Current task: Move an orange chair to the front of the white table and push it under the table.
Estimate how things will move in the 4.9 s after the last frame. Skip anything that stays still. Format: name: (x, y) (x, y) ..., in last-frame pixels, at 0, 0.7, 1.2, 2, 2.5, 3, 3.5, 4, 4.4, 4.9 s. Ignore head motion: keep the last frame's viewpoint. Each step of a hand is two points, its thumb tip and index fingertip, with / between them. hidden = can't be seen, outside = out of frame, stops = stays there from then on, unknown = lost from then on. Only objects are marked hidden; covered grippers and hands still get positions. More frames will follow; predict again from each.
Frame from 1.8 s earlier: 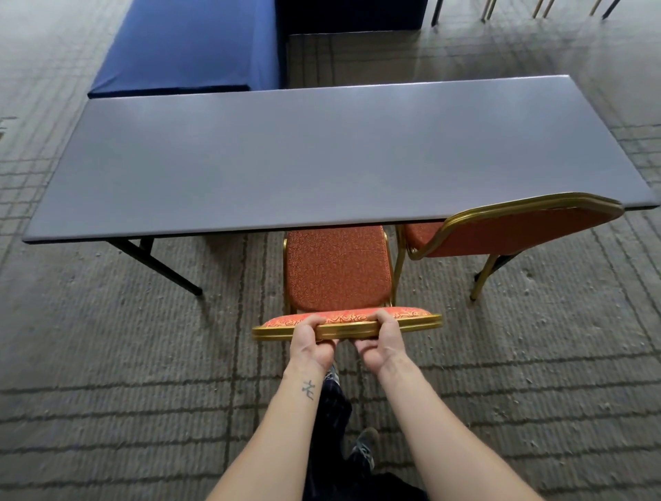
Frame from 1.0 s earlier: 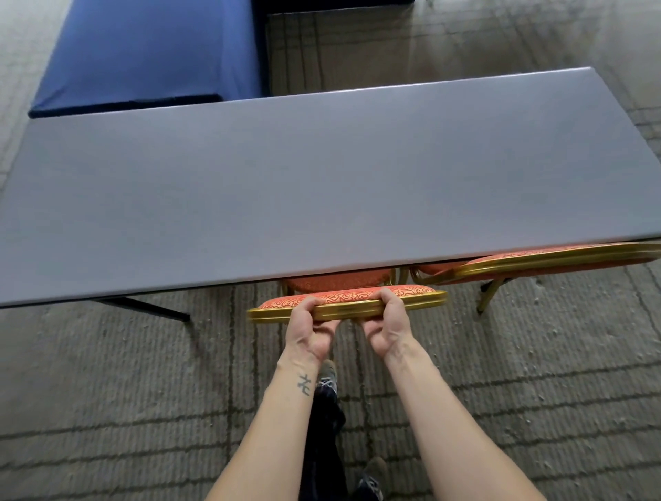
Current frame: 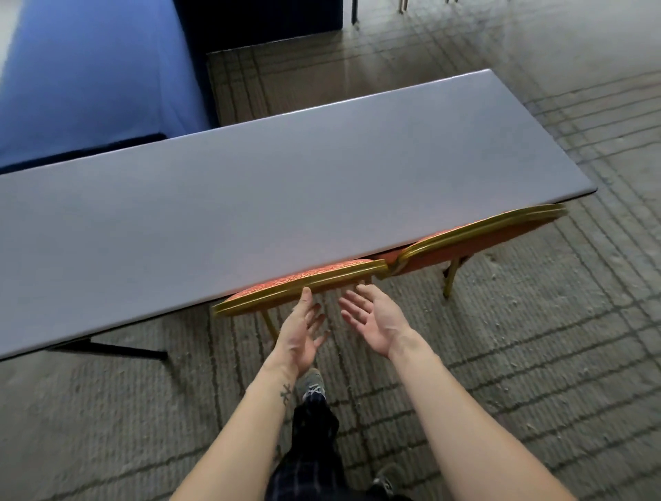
left hand: (311, 288)/(325, 297) (633, 349)/(620, 336) outside outside outside outside outside outside outside outside
right hand: (358, 288)/(351, 289) outside outside outside outside outside outside outside outside outside

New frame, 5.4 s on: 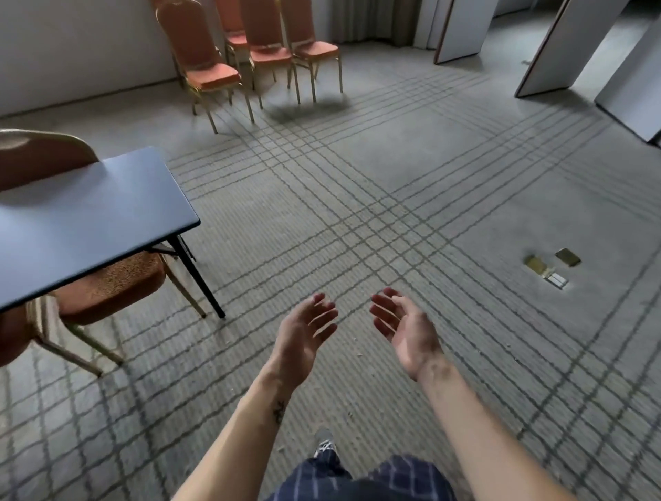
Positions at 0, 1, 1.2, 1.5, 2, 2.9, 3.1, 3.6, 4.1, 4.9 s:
left hand: (317, 300)/(329, 296) (255, 82)/(262, 85) (248, 73)/(253, 76) (238, 36)/(244, 38) (218, 15)/(223, 17) outside outside outside outside outside
right hand: (392, 298)/(382, 291) (288, 82)/(281, 82) (275, 69)/(268, 70) (263, 40)/(258, 41) (238, 19)/(233, 21) outside outside outside outside outside

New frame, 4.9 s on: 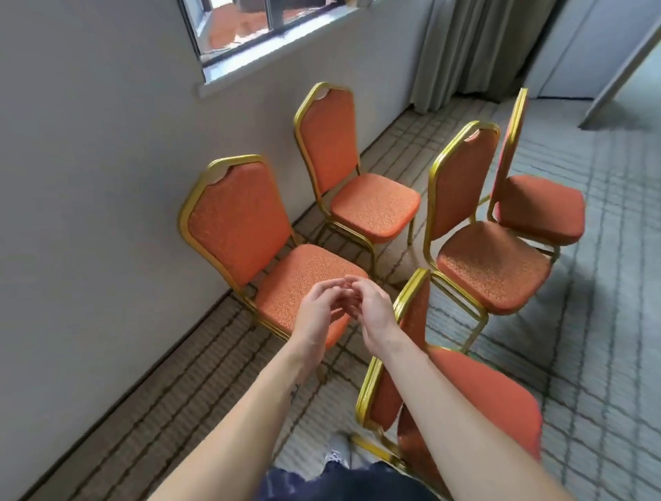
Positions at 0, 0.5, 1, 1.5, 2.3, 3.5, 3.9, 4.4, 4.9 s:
orange chair with gold frame: (439, 382) (439, 382) (443, 399) (451, 411) (500, 432) (598, 497) outside outside outside
left hand: (343, 293)/(349, 286) (372, 280)/(389, 280) (384, 323)/(418, 319) (427, 321)/(434, 318) (590, 372)/(618, 374) outside outside outside outside
right hand: (357, 289)/(343, 282) (385, 280)/(384, 271) (389, 312)/(408, 311) (410, 328)/(422, 334) (593, 418)/(618, 424) outside outside outside unknown

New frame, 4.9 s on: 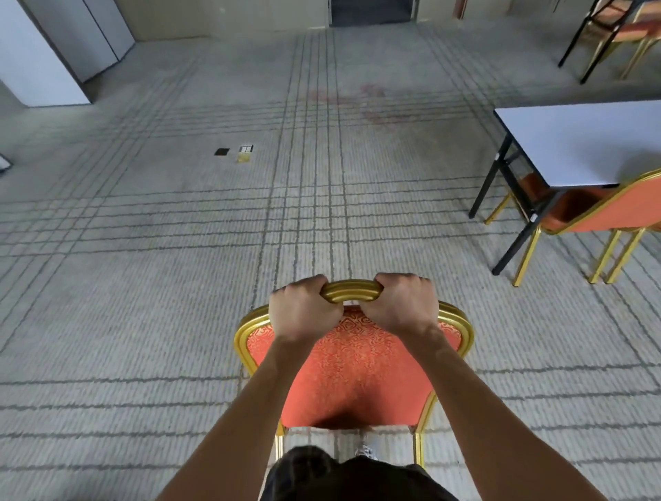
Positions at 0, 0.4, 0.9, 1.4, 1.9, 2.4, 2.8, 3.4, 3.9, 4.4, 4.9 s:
orange chair with gold frame: (353, 370) (358, 241) (356, 146) (379, 91) (386, 56) (398, 26) (416, 10) outside outside outside outside
left hand: (330, 306)/(317, 303) (341, 204)/(332, 200) (348, 120)/(340, 116) (371, 74)/(365, 67) (379, 41)/(374, 37) (395, 13)/(390, 7) outside outside outside outside outside
right hand: (361, 289)/(382, 299) (368, 197)/(382, 199) (368, 112)/(378, 118) (388, 69)/(395, 71) (394, 37)/(401, 39) (408, 11)/(414, 14) outside outside outside outside outside

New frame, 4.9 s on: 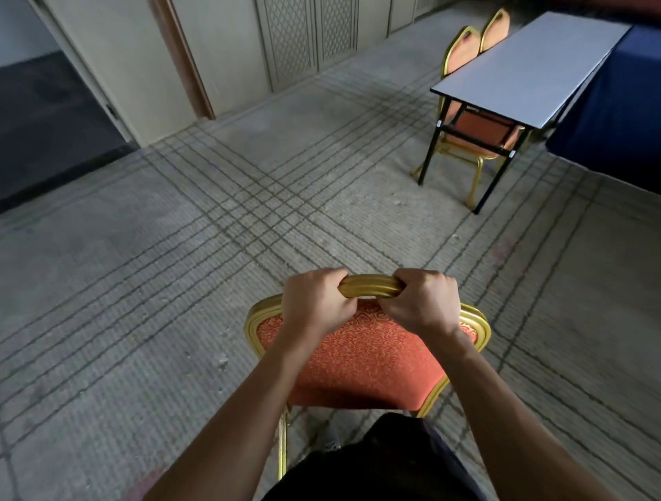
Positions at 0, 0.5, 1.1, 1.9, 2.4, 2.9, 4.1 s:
orange chair with gold frame: (365, 356) (363, 199) (349, 108) (368, 46) (376, 24) (396, 6) outside
left hand: (346, 298)/(333, 295) (349, 165)/(340, 161) (345, 82)/(338, 81) (366, 30)/(361, 26) (377, 9)/(372, 8) outside outside
right hand: (384, 295)/(403, 298) (371, 160)/(384, 164) (359, 77)/(370, 82) (378, 24)/(386, 28) (386, 10)/(394, 9) outside outside

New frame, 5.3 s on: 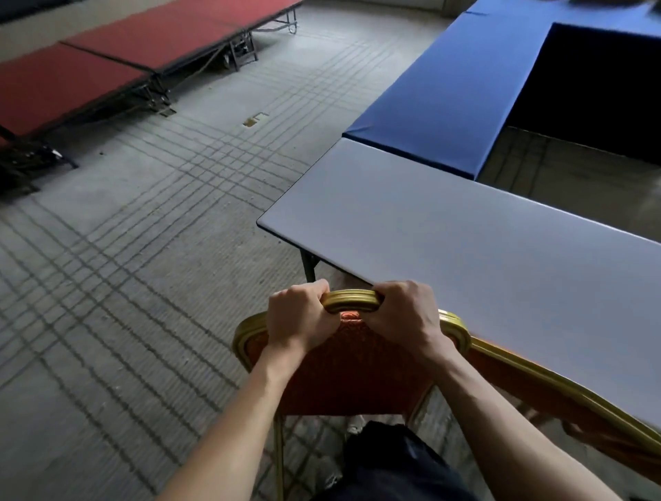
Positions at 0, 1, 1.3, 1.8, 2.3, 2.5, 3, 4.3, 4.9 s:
orange chair with gold frame: (351, 367) (340, 235) (324, 252) (303, 282) (271, 335) (267, 337) (233, 337) (297, 325) (333, 285)
left hand: (328, 306)/(318, 309) (343, 206)/(335, 204) (328, 237)/(332, 230) (296, 295)/(303, 286) (244, 365)/(266, 351) (243, 369)/(265, 355) (216, 362)/(231, 347) (266, 338)/(274, 340) (316, 283)/(319, 287)
right hand: (365, 306)/(382, 310) (369, 212)/(383, 223) (347, 249)/(357, 256) (301, 294)/(314, 295) (256, 369)/(267, 354) (256, 375)/(265, 361) (221, 359)/(221, 349) (301, 360)/(302, 356) (349, 300)/(349, 300)

